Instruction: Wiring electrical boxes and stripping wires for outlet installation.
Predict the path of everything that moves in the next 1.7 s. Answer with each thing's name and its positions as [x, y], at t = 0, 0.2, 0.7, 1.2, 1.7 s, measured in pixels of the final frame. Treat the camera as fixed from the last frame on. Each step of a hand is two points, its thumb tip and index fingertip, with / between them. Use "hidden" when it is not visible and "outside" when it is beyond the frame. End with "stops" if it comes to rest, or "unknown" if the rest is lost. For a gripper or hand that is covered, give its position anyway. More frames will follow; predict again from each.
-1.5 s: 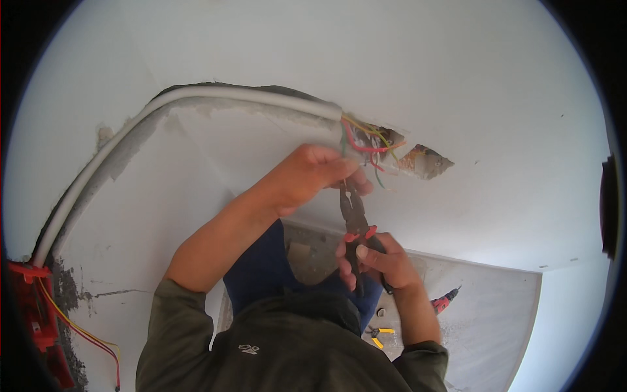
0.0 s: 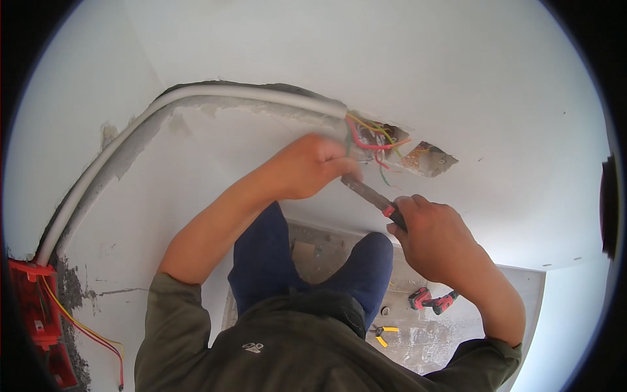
red and black pliers: [386, 207] [386, 207] [350, 226] [361, 214] [356, 211]
left hand: [349, 167]/[352, 176] [350, 168]/[353, 178] [356, 167]/[360, 179] [354, 160]/[366, 174] [350, 157]/[363, 174]
right hand: [397, 230]/[407, 216] [390, 223]/[395, 215] [347, 247]/[333, 227] [356, 223]/[380, 193] [351, 217]/[382, 190]

